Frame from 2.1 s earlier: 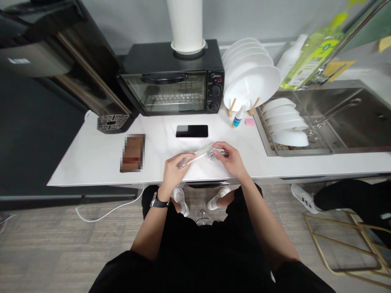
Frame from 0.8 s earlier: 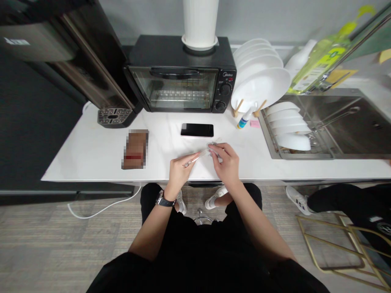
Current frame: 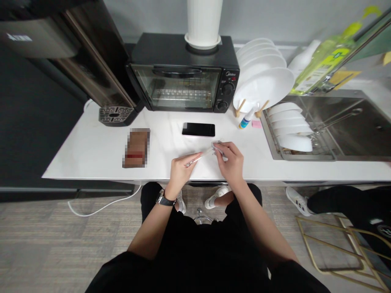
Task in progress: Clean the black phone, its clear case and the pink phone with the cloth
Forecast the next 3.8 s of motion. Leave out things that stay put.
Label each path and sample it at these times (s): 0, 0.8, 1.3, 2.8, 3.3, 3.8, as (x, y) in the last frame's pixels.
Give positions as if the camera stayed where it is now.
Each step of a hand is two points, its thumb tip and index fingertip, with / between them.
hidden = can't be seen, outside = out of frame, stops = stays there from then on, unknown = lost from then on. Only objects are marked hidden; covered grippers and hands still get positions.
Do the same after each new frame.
small grey-white cloth: (218, 150) (226, 146) (198, 161) (203, 156) (225, 146) (194, 164)
right hand: (217, 150)/(211, 145) (226, 145)/(221, 140) (199, 164)/(192, 161) (205, 161)/(197, 155) (224, 148)/(219, 142) (195, 168)/(188, 162)

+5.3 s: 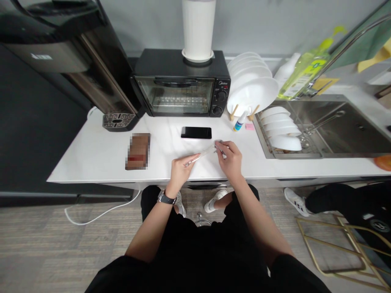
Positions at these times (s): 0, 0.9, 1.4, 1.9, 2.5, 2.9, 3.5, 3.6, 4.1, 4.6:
small grey-white cloth: (219, 147) (217, 147) (193, 163) (224, 147) (225, 147) (227, 144) (202, 153) (203, 153) (205, 152) (218, 148)
left hand: (196, 159)/(200, 155) (196, 159)/(200, 155) (193, 161)/(200, 156) (197, 160)/(201, 156) (191, 148)/(189, 146) (199, 150)/(202, 149) (197, 152)/(203, 148) stops
right hand: (219, 148)/(212, 143) (217, 149)/(211, 143) (195, 167)/(187, 161) (225, 146)/(220, 142) (224, 146)/(221, 143) (229, 144)/(225, 139) (205, 160)/(198, 152) (208, 158)/(200, 149) (207, 157)/(200, 149) (219, 149)/(214, 142)

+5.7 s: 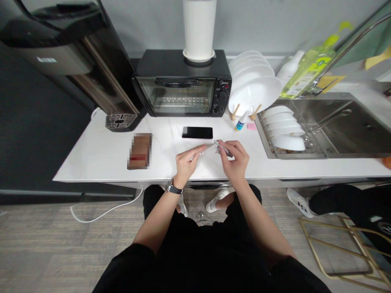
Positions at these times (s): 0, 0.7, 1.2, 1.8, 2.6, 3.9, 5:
small grey-white cloth: (219, 148) (216, 149) (206, 154) (213, 152) (218, 148) (202, 158) (217, 150)
right hand: (222, 147)/(217, 141) (217, 150)/(212, 144) (206, 158)/(201, 152) (214, 152)/(209, 146) (219, 149)/(213, 144) (202, 162)/(195, 156) (218, 151)/(212, 146)

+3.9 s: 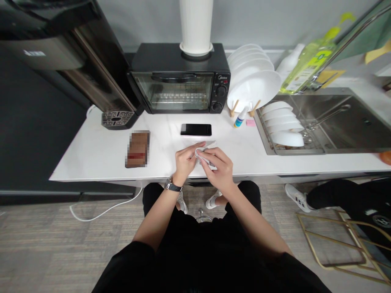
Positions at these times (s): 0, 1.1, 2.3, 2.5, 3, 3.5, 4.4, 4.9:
small grey-white cloth: (200, 155) (216, 147) (227, 149) (224, 148) (208, 155) (224, 146) (222, 147) (195, 165)
left hand: (201, 151)/(206, 146) (200, 150)/(206, 146) (206, 153)/(209, 145) (201, 156)/(201, 152) (199, 159)/(204, 156) (200, 160)/(205, 155) (200, 160)/(205, 155) (197, 161)/(205, 156)
right hand: (201, 159)/(194, 153) (217, 148)/(211, 142) (223, 146)/(222, 144) (222, 147)/(220, 146) (208, 156)/(202, 151) (226, 146)/(220, 140) (223, 148)/(217, 141) (198, 169)/(189, 164)

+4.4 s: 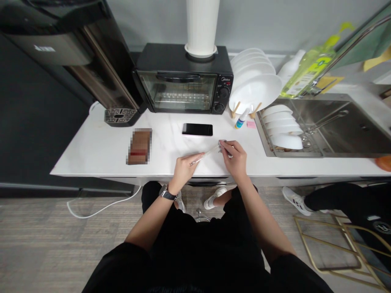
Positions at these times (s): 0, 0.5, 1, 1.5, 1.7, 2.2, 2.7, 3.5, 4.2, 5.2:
small grey-white cloth: (222, 146) (195, 163) (218, 149) (205, 157) (224, 146) (194, 162) (224, 145) (213, 151) (194, 162) (195, 161)
right hand: (224, 148)/(218, 141) (199, 168)/(190, 162) (218, 151)/(213, 145) (207, 160)/(199, 155) (225, 146)/(220, 141) (195, 169)/(187, 162) (225, 145)/(221, 140) (214, 151)/(208, 146) (196, 167)/(188, 160) (198, 166)/(189, 159)

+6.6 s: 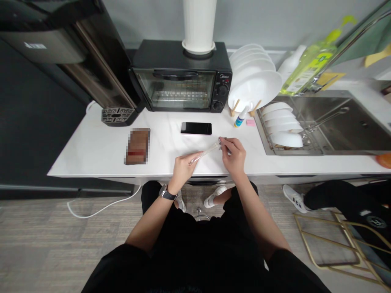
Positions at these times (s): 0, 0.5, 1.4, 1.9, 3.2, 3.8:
small grey-white cloth: (222, 144) (194, 160) (193, 160) (221, 143) (222, 143) (211, 150)
left hand: (199, 158)/(204, 153) (195, 158)/(203, 154) (194, 158)/(204, 155) (201, 152)/(200, 148) (207, 148)/(214, 143) (207, 147)/(215, 143)
right hand: (224, 144)/(218, 138) (197, 165)/(187, 158) (195, 167)/(185, 161) (221, 143)/(216, 138) (225, 148)/(217, 140) (214, 156)/(207, 149)

